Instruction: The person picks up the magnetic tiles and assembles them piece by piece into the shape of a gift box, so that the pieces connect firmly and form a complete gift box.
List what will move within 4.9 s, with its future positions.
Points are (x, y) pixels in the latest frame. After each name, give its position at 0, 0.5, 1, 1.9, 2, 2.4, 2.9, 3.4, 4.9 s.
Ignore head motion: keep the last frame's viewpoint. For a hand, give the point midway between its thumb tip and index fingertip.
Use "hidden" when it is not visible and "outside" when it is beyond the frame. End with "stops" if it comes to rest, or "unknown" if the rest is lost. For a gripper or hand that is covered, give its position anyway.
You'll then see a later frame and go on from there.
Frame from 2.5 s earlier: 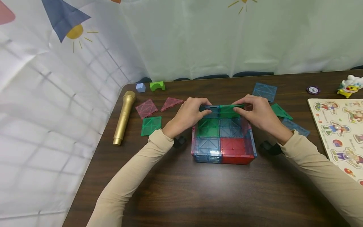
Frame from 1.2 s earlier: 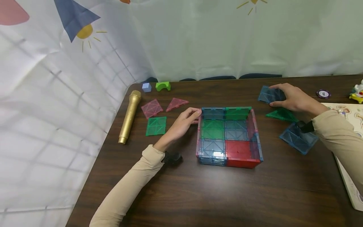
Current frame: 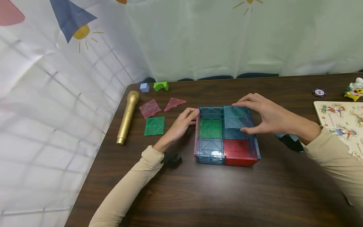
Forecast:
green square magnetic tile: (154, 126) (154, 126) (155, 124) (197, 111) (204, 111) (212, 117) stops
blue square magnetic tile: (288, 136) (288, 136) (288, 136) (288, 136) (288, 136) (288, 136) (288, 136) (288, 136) (248, 142)
left hand: (193, 112) (188, 111) (150, 129) (192, 112) (200, 112) (209, 118) (209, 118) (209, 118) (198, 117)
right hand: (234, 120) (234, 120) (235, 120) (235, 119) (234, 119) (234, 118) (234, 119) (260, 118) (238, 144)

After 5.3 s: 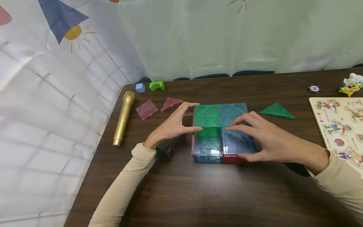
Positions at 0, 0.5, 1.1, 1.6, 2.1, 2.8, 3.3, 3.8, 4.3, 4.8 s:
pink square magnetic tile: (147, 110) (147, 110) (148, 108) (156, 121) (175, 124) (209, 140) stops
left hand: (195, 117) (192, 115) (146, 107) (151, 126) (172, 125) (212, 143) (207, 142) unknown
right hand: (227, 144) (231, 142) (233, 143) (233, 143) (233, 143) (232, 142) (227, 146) (222, 145) (226, 143) (267, 110)

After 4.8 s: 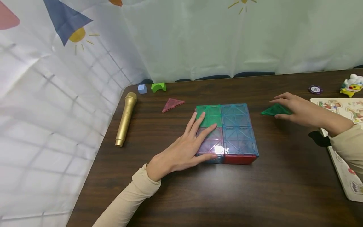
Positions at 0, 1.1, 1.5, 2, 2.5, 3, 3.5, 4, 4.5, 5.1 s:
pink triangular magnetic tile: (172, 104) (173, 103) (172, 106) (186, 111) (203, 124) stops
green triangular magnetic tile: (277, 111) (278, 112) (278, 113) (278, 113) (278, 113) (278, 115) (251, 110) (240, 122) stops
left hand: (211, 141) (165, 101) (165, 106) (182, 114) (199, 129) stops
right hand: (268, 110) (274, 113) (274, 113) (275, 113) (275, 114) (273, 115) (252, 113) (234, 126) (237, 127) (238, 127)

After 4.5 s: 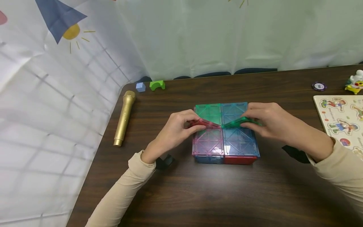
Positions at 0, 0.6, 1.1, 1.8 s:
left hand: (199, 128) (199, 128) (193, 121) (197, 143)
right hand: (238, 127) (239, 127) (251, 119) (248, 149)

